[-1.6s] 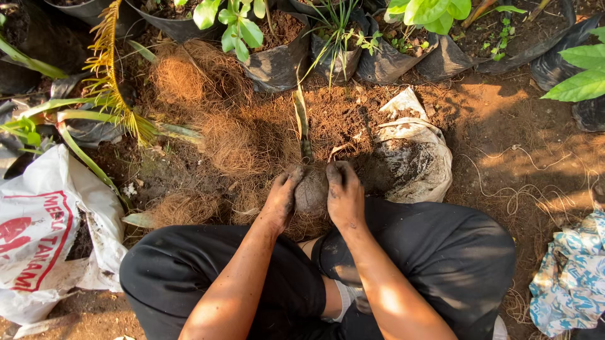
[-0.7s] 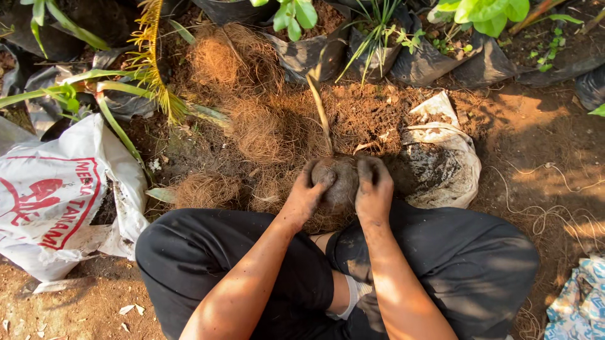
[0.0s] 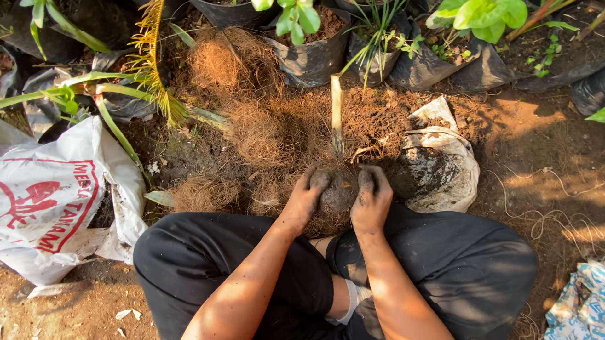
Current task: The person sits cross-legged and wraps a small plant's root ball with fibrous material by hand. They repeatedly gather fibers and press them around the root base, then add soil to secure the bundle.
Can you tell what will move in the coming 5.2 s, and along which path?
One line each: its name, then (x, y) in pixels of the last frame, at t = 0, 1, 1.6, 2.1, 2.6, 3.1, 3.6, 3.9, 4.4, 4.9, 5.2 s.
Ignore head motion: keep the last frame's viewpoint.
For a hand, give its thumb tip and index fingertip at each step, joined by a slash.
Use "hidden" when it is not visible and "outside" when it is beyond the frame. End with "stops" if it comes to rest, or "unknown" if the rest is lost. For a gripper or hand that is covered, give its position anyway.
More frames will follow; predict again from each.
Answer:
small plant with round soil root ball: (337, 186) (331, 175) (331, 187) (333, 192) (329, 187) (336, 188) (336, 186) (331, 189) stops
left hand: (326, 179)/(315, 168) (327, 173)/(312, 159) (326, 176)/(315, 162) (317, 173)/(320, 168) (316, 171)/(323, 165) (322, 174)/(322, 167) (323, 174)/(324, 165) (318, 172)/(320, 170) (311, 168)/(317, 171) stops
right hand: (363, 172)/(362, 169) (330, 184)/(343, 159) (351, 176)/(348, 168) (351, 176)/(348, 170) (317, 194)/(333, 172) (363, 177)/(355, 167) (355, 179)/(349, 167) (354, 178)/(348, 169) (348, 184)/(344, 172) (344, 180)/(341, 168) (339, 182)/(343, 170)

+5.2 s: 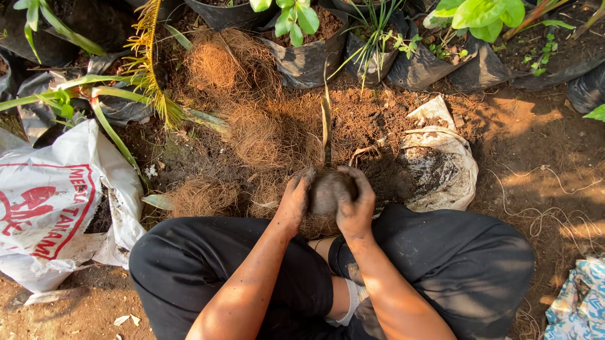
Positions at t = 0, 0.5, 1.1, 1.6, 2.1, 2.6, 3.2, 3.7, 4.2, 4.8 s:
left hand: (309, 171)/(312, 169) (312, 174)/(317, 168) (310, 170)/(327, 174) (313, 177)/(321, 172) (308, 175)/(316, 168) (304, 177)/(310, 172) (317, 175)/(315, 172) (304, 170)/(303, 166) (314, 174)/(312, 173) (312, 172)/(307, 173)
right hand: (335, 182)/(339, 170) (340, 189)/(338, 167) (360, 181)/(348, 173) (325, 195)/(337, 180) (343, 185)/(336, 174) (328, 195)/(327, 174) (346, 183)/(342, 177) (312, 197)/(325, 175) (349, 186)/(340, 173) (356, 183)/(347, 174)

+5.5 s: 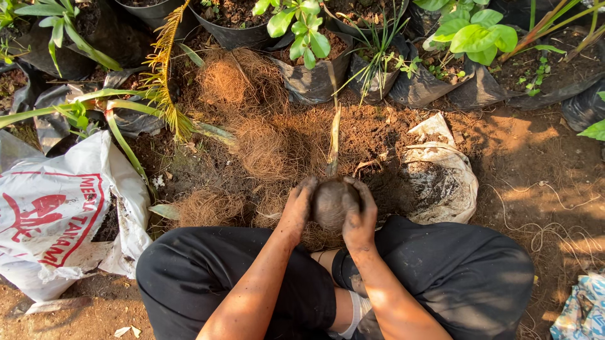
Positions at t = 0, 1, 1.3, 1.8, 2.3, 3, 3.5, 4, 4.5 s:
small plant with round soil root ball: (333, 198) (334, 203) (332, 202) (327, 208) (326, 209) (330, 205) stops
left hand: (313, 179)/(313, 180) (321, 191)/(326, 183) (317, 189)/(324, 186) (314, 178)/(316, 189) (318, 186)/(326, 190) (326, 187)/(327, 187) (319, 181)/(312, 179) (321, 188)/(320, 180) (314, 183)/(318, 181)
right hand: (346, 193)/(346, 180) (323, 209)/(336, 189) (322, 211)/(336, 185) (319, 220)/(331, 196) (313, 221)/(326, 200) (349, 192)/(343, 185) (357, 192)/(354, 185) (352, 192)/(361, 185) (350, 193)/(347, 183)

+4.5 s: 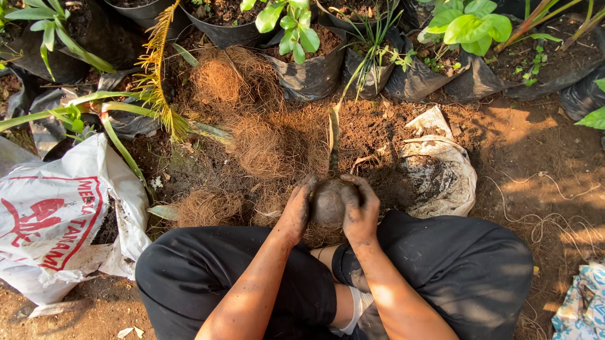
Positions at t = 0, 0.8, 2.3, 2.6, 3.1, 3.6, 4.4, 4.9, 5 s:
left hand: (310, 179)/(315, 176) (306, 175)/(319, 172) (314, 180)/(317, 173) (314, 181)/(319, 176) (310, 179)/(317, 177) (320, 181)/(323, 178) (317, 178)/(320, 174) (326, 182)/(316, 172) (321, 181)/(319, 173)
right hand: (346, 188)/(343, 177) (326, 192)/(338, 173) (328, 204)/(336, 177) (322, 202)/(336, 182) (338, 193)/(341, 175) (369, 189)/(355, 182) (343, 189)/(344, 181) (326, 196)/(338, 174) (329, 191)/(338, 176)

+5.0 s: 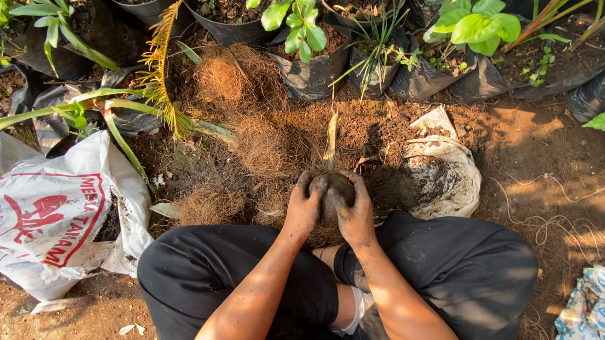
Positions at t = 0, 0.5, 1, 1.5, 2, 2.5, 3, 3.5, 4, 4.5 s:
small plant with round soil root ball: (332, 190) (337, 195) (334, 195) (331, 195) (331, 194) (333, 195) (334, 197) (337, 196) (331, 202) (328, 203)
right hand: (330, 191)/(339, 176) (364, 181)/(352, 178) (353, 180)/(345, 175) (340, 187)/(338, 177) (335, 193)/(339, 179) (350, 186)/(345, 177) (352, 185)/(343, 176) (361, 187)/(351, 179) (348, 191)/(346, 184) (337, 201)/(337, 191)

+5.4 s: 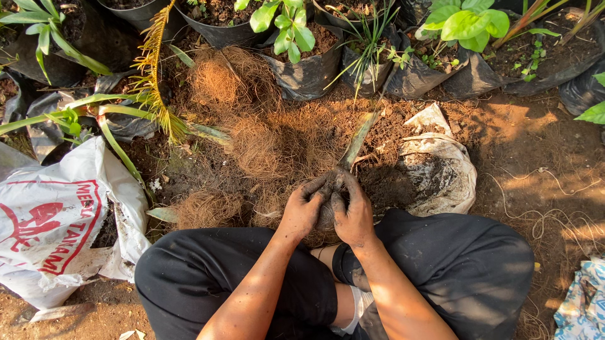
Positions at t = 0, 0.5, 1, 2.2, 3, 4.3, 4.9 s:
left hand: (324, 193)/(328, 178) (328, 193)/(330, 181) (336, 198)/(329, 179) (327, 187)/(321, 172) (324, 184)/(319, 171) (316, 182)/(318, 177) (310, 182)/(300, 173)
right hand: (335, 194)/(340, 171) (339, 193)/(338, 176) (350, 186)/(344, 181) (357, 178)/(350, 186) (363, 184)/(348, 175) (353, 179)/(348, 173) (329, 194)/(332, 171)

